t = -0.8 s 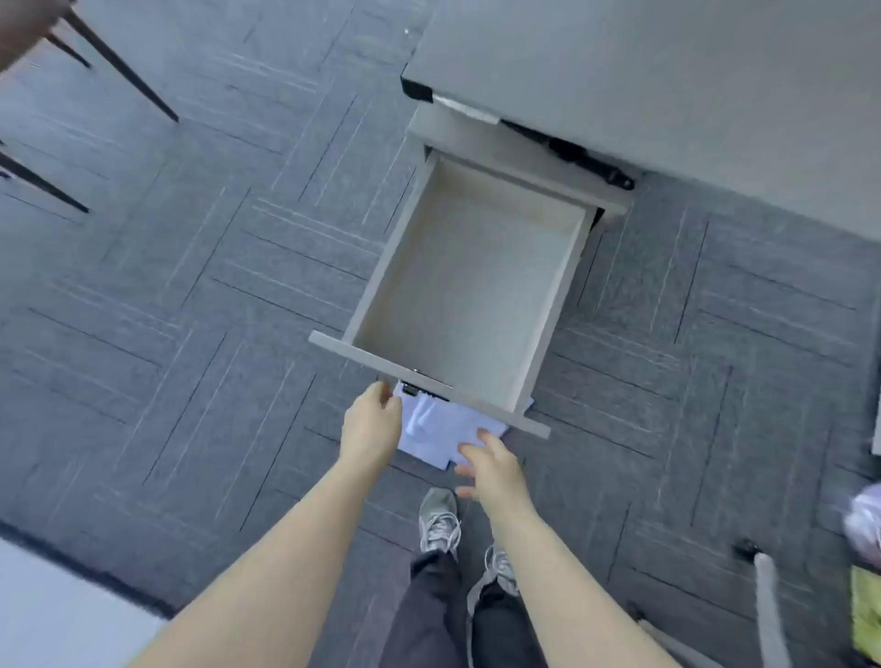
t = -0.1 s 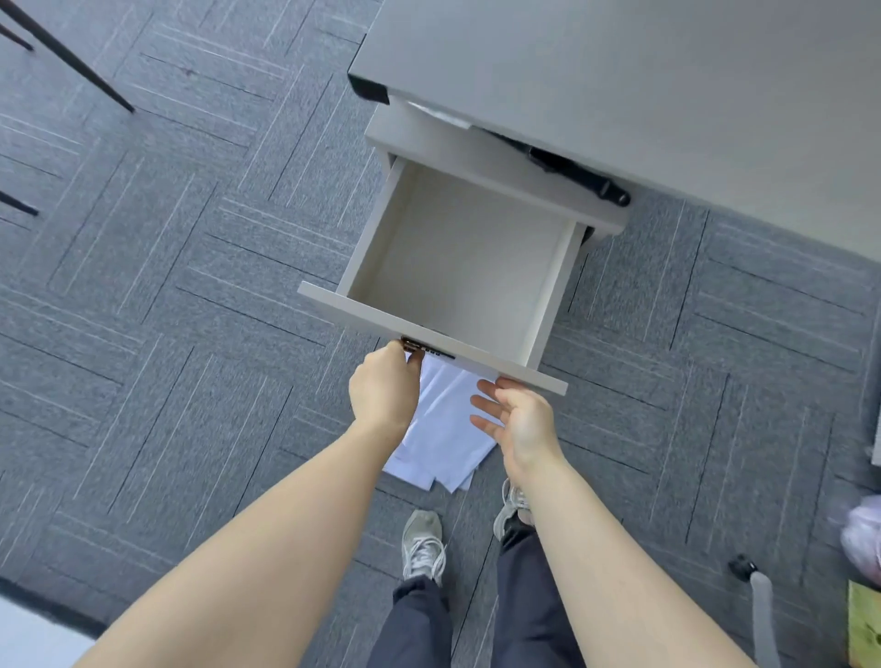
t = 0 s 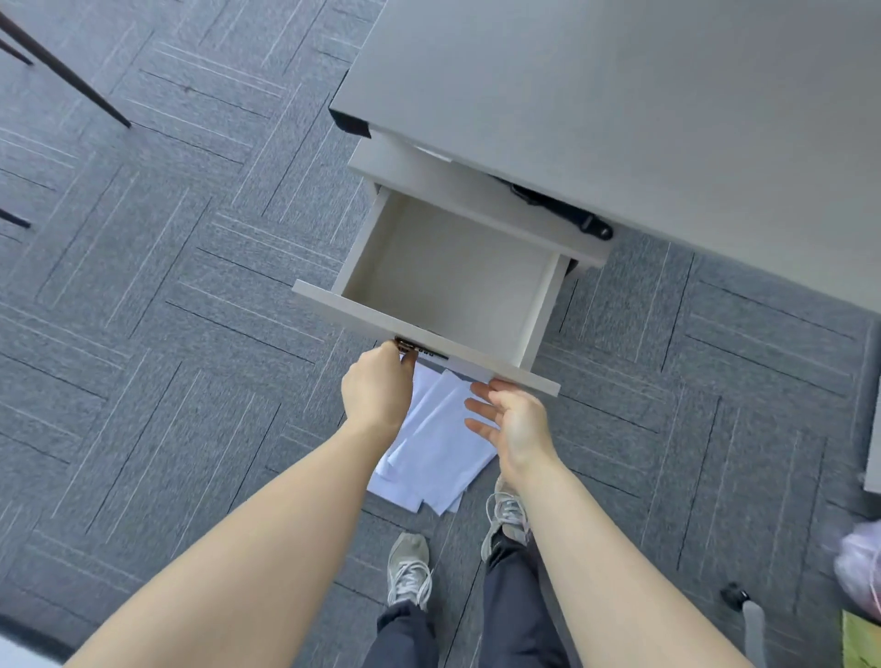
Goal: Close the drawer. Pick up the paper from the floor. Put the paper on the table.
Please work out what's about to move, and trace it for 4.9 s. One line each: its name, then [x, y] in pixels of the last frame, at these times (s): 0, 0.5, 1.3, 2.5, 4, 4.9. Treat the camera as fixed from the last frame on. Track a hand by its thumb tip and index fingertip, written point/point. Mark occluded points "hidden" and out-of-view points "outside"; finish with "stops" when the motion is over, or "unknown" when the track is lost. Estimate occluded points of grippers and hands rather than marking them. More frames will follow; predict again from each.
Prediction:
gray drawer with black lock: [440, 292] [476, 251] [475, 263] [468, 286] [468, 286] hidden
stack of white paper sheets: [429, 441] [429, 441] [429, 441] [435, 426] outside [568, 1]
left hand: [406, 347]/[395, 366] [455, 236]/[440, 247] [454, 229]/[450, 251] [381, 425]/[368, 427] outside outside
right hand: [492, 398]/[481, 384] [531, 278]/[528, 268] [529, 280]/[527, 266] [463, 455]/[479, 465] outside outside

